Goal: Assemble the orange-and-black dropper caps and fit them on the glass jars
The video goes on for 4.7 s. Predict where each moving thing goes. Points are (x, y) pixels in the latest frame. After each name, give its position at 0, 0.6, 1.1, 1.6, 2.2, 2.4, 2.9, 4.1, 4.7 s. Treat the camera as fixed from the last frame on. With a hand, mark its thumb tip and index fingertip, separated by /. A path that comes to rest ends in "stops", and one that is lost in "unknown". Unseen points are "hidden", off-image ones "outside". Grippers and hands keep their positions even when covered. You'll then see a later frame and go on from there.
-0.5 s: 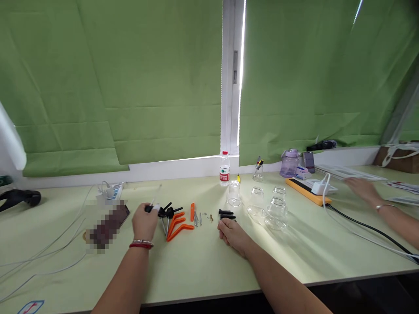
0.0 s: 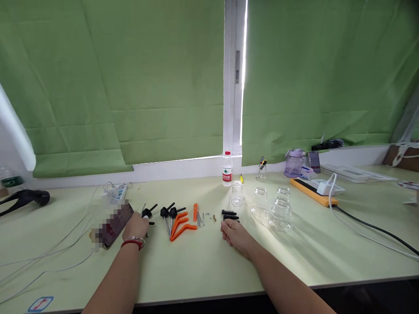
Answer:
black dropper cap with metal tube: (144, 224) (151, 227) stops
black dropper cap with metal tube: (147, 214) (159, 211) (160, 210) (163, 208) (170, 198) (192, 219) (210, 236) (194, 233) (194, 230)
left hand: (146, 217)/(143, 217) (152, 220)/(152, 215) (156, 223)/(155, 225) (155, 215)/(156, 220) (158, 203)/(157, 208) (180, 208)/(179, 213) (215, 233)/(213, 230) (195, 243)/(193, 238) (202, 232)/(199, 234)
right hand: (222, 222)/(224, 232) (221, 222)/(224, 233) (221, 222)/(224, 233) (221, 222)/(224, 233) (221, 222)/(223, 231) (220, 222)/(217, 225) (213, 253)/(210, 240) (217, 218)/(216, 221) (222, 226)/(224, 224)

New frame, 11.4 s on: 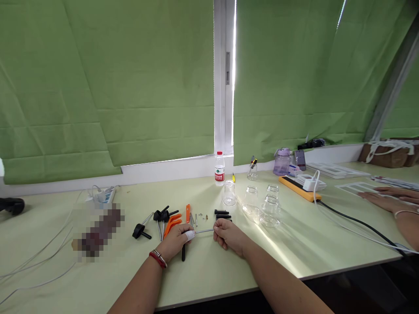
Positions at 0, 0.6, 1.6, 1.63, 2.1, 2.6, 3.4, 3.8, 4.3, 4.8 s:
black dropper cap with metal tube: (189, 234) (189, 234) (189, 233) (189, 233) (189, 234) (189, 235) (134, 221) hidden hidden hidden
black dropper cap with metal tube: (158, 218) (158, 218) (158, 218) (158, 218) (158, 218) (158, 218) (158, 218) (158, 218) (160, 215) (164, 209)
left hand: (195, 233)/(194, 239) (195, 233)/(194, 239) (195, 233)/(194, 239) (195, 233)/(194, 239) (195, 233)/(193, 240) (196, 237)/(194, 240) (136, 221)/(136, 221) (147, 217)/(147, 216) (158, 220)/(162, 213) (166, 211)/(166, 201)

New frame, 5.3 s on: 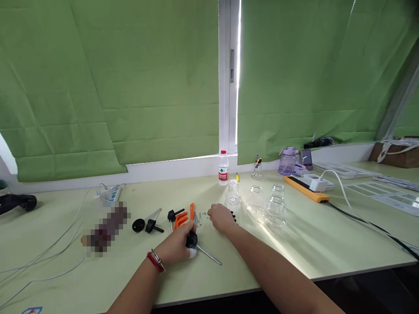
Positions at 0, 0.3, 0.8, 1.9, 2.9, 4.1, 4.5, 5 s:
black dropper cap with metal tube: (194, 242) (192, 238) (186, 230) (193, 234) stops
left hand: (194, 252)/(197, 237) (197, 251)/(201, 233) (192, 236)/(190, 224) (186, 241)/(198, 240) (184, 246)/(202, 241) stops
right hand: (214, 218)/(211, 219) (216, 218)/(212, 220) (215, 227)/(213, 231) (222, 230)/(223, 227) (222, 230)/(222, 228) (221, 223)/(224, 234) (221, 222)/(225, 235) (220, 226)/(222, 229)

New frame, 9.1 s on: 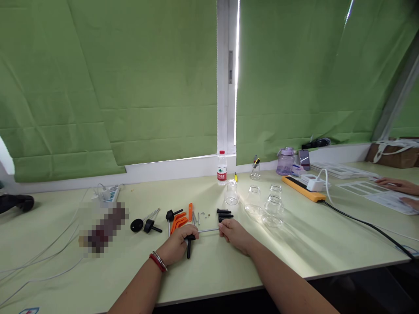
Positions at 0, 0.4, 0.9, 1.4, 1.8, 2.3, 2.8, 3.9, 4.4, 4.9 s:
black dropper cap with metal tube: (193, 235) (193, 235) (193, 235) (193, 235) (193, 235) (192, 234) (152, 216) hidden hidden hidden
left hand: (184, 245)/(199, 240) (184, 245)/(199, 241) (185, 245)/(199, 241) (184, 245)/(199, 241) (182, 246)/(199, 241) (183, 244)/(198, 239) (149, 223)/(160, 215) (165, 218)/(171, 211) (169, 222)/(175, 213) (175, 219)/(172, 210)
right hand: (219, 224)/(222, 235) (219, 231)/(220, 230) (219, 227)/(221, 232) (220, 222)/(221, 236) (219, 226)/(221, 232) (219, 225)/(221, 234) (218, 224)/(221, 234) (218, 228)/(221, 235) (213, 215)/(211, 218) (211, 218)/(209, 221)

